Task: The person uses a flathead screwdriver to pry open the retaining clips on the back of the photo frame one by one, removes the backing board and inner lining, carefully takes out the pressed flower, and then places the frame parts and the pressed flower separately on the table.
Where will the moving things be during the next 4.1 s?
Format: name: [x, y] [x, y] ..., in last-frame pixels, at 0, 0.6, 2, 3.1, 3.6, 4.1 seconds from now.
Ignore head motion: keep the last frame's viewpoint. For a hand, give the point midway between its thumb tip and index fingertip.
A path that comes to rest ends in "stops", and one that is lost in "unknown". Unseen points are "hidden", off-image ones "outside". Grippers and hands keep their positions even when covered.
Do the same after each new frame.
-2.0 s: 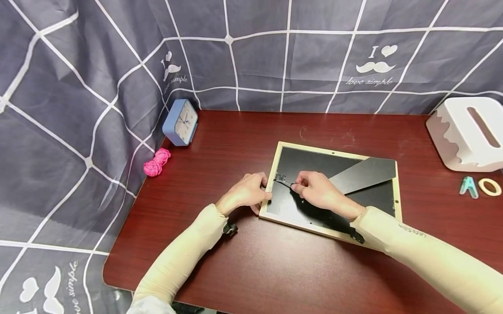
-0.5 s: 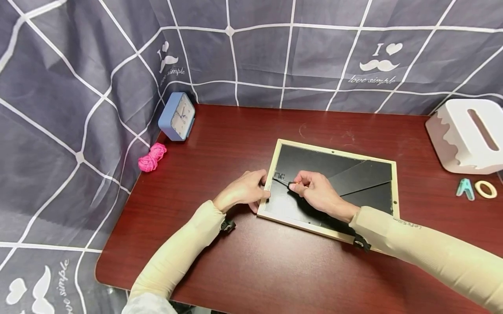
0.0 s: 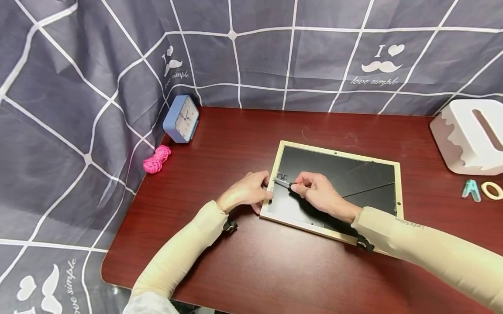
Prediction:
yellow-handled flathead screwdriver: [298, 188] [299, 190] [318, 195] [481, 238] [493, 240] outside
light wooden photo frame: [335, 194] [335, 193] [338, 193] [323, 200] [314, 198] [310, 200]
black backing board with stand: [336, 193] [336, 193] [339, 192] [324, 200] [314, 198] [310, 199]
left hand: [272, 193] [272, 193] [298, 150] [278, 166] [261, 181] [257, 192]
right hand: [296, 190] [299, 190] [316, 196] [479, 225] unknown

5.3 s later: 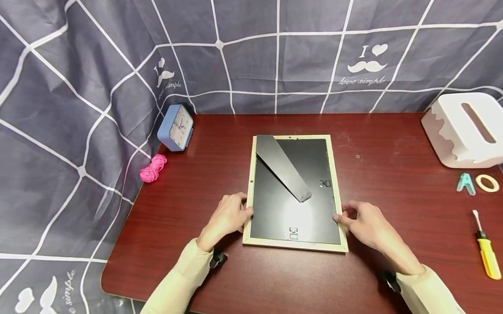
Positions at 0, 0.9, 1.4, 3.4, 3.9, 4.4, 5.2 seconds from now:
black backing board with stand: [294, 188] [295, 187] [303, 188] [396, 157] [393, 159] [391, 157] [388, 157]
right hand: [339, 214] [312, 199] [332, 205] [451, 199] [449, 195] stops

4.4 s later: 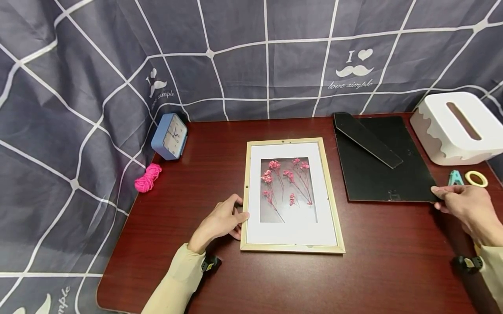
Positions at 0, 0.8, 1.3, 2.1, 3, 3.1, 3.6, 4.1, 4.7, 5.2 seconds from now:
large branched pink pressed flower sprig: [302, 182] [302, 182] [302, 182] [301, 181] [300, 181] [301, 181] [315, 182] [351, 195] [411, 221] [419, 227]
right hand: [439, 192] [439, 193] [383, 177] [306, 187] [309, 186] [310, 185] [322, 188] [359, 204] [422, 229] unknown

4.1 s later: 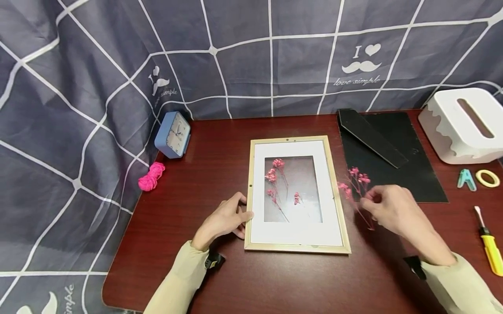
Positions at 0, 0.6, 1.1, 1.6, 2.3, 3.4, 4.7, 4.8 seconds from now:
large branched pink pressed flower sprig: [358, 194] [420, 222] [429, 227] [439, 234] [452, 223] stops
pink pressed flower with round head: [282, 174] [282, 174] [282, 174] [282, 174] [282, 174] [282, 173] [291, 169] [294, 169]
right hand: [365, 204] [431, 229] unknown

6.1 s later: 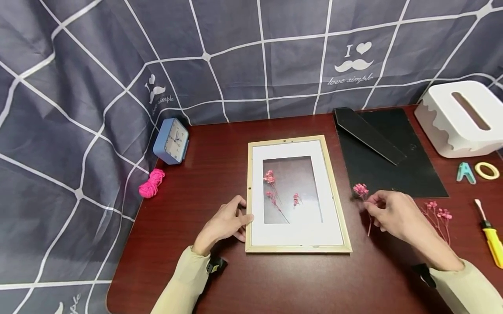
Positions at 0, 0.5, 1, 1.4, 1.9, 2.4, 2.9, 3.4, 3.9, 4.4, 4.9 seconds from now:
pink pressed flower with round head: [366, 202] [392, 216] [404, 219] [406, 219] [408, 218] [406, 217] stops
right hand: [367, 208] [396, 223] [409, 224] [413, 225] [414, 222] [371, 205] [306, 198] [283, 200] [284, 195] [282, 192] [290, 190]

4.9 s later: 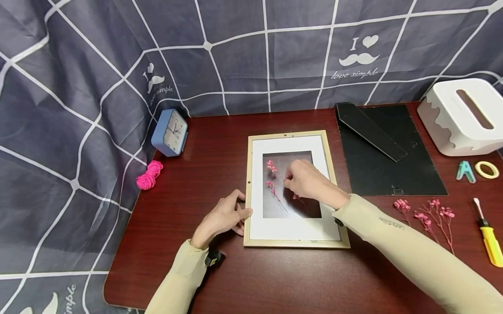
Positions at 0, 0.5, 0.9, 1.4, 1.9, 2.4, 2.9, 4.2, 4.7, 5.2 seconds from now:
small pink pressed flower sprig: [276, 173] [295, 177] [315, 185] [353, 200] [383, 210] [391, 212] stops
right hand: [290, 185] [309, 192] [328, 202] [364, 220] [394, 229] [404, 232] [404, 234] [320, 195] [286, 199] [284, 199]

